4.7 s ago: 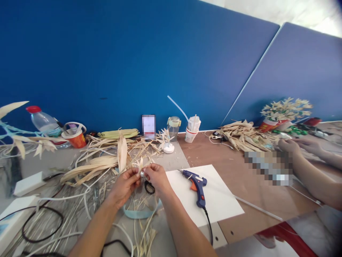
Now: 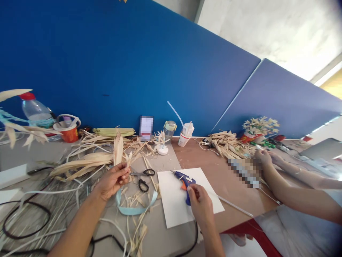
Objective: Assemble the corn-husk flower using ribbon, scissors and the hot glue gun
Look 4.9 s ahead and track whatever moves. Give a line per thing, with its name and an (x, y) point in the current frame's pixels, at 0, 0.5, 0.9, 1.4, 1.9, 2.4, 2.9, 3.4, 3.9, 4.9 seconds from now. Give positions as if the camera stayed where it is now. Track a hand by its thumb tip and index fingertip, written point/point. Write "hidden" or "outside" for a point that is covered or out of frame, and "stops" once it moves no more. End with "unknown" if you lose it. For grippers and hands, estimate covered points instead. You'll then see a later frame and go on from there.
blue hot glue gun: (186, 182) (187, 182) (191, 178) (170, 160) (157, 170) (153, 172) (154, 172) stops
right hand: (189, 187)/(188, 188) (187, 189)/(190, 194) (197, 177)/(189, 178) (165, 170)/(160, 166) (152, 179)/(149, 177) (149, 181)/(147, 180) (149, 180)/(148, 182) (150, 180)/(147, 180) (150, 180)/(149, 181) (150, 179)/(150, 182)

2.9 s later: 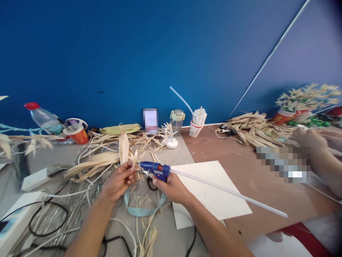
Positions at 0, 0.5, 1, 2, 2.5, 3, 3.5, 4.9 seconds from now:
blue hot glue gun: (159, 171) (159, 170) (159, 171) (160, 170) (164, 168) (173, 162) (196, 179) (195, 190)
right hand: (155, 180)/(154, 182) (156, 180)/(153, 180) (155, 180)/(155, 181) (156, 179)/(156, 182) (158, 178)/(157, 178) (168, 165)/(167, 172) (198, 177)/(192, 193) (143, 165)/(141, 169)

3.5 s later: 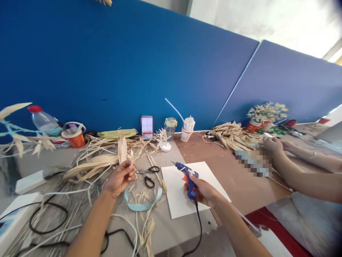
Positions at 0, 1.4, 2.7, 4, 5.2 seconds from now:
small corn-husk flower: (131, 158) (140, 161) (140, 161) (137, 160) (140, 161)
blue hot glue gun: (188, 175) (187, 183) stops
left hand: (134, 167)/(131, 165) (140, 170)/(137, 169) (141, 167)/(138, 167) (139, 167)/(136, 167) (140, 168)/(140, 164)
right hand: (189, 174)/(185, 187) (143, 164)/(142, 167) (144, 169)/(141, 167) (139, 168)/(138, 166) (144, 169)/(140, 167)

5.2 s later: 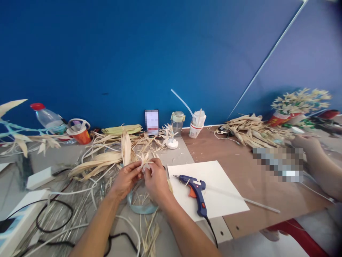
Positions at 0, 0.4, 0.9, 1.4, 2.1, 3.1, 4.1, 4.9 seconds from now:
small corn-husk flower: (143, 161) (139, 159) (138, 158) (137, 158) (125, 152) (126, 154) (131, 158) (134, 158)
light blue ribbon: (143, 209) (143, 209) (143, 209) (143, 209) (143, 209) (157, 163) (153, 171) (156, 160)
left hand: (143, 169)/(142, 164) (140, 167)/(138, 164) (140, 165)/(137, 164) (140, 166)/(137, 164) (124, 161)/(123, 159) (126, 161)/(125, 162) (133, 162)/(130, 165) (133, 164)/(130, 163)
right hand: (147, 169)/(143, 167) (150, 166)/(150, 155) (147, 168)/(146, 167) (147, 165)/(148, 174) (139, 173)/(144, 183) (164, 156)/(163, 149) (151, 161)/(156, 153) (171, 160)/(164, 166)

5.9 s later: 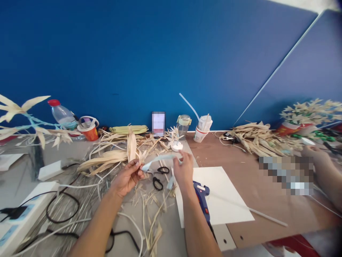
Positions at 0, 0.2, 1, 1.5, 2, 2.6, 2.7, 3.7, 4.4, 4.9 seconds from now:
light blue ribbon: (165, 157) (159, 165) (148, 173) (157, 168) (149, 167) (148, 167) (148, 167) (149, 165) (149, 167) (158, 160)
right hand: (174, 155)/(175, 152) (172, 159)/(168, 152) (150, 175)/(147, 179) (159, 161)/(157, 164) (153, 164)/(155, 171) (152, 164)/(152, 169) (153, 164)/(152, 169) (154, 162)/(152, 168) (150, 166)/(145, 166) (166, 158)/(163, 154)

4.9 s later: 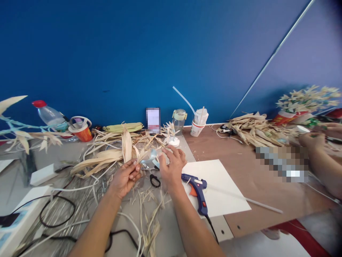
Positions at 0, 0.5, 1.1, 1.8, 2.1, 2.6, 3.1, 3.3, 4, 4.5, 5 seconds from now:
light blue ribbon: (153, 157) (146, 167) (145, 167) (144, 166) (143, 165) (142, 166) (151, 172) (150, 172) (150, 173) stops
left hand: (139, 163)/(137, 164) (140, 163)/(139, 163) (142, 164)/(139, 163) (140, 162)/(137, 161) (137, 163)/(135, 160) (136, 163)/(134, 160) (135, 163)/(132, 160) (132, 163)/(129, 160) (134, 163)/(132, 160) (136, 164)/(134, 161) (138, 165)/(135, 162)
right hand: (161, 154)/(159, 151) (148, 162)/(151, 168) (144, 167)/(145, 172) (146, 169)/(141, 171) (146, 168)/(141, 168) (146, 170)/(141, 172) (184, 156)/(183, 155) (183, 157)/(182, 159) (169, 150)/(171, 156) (166, 145)/(174, 153) (202, 190)/(207, 201)

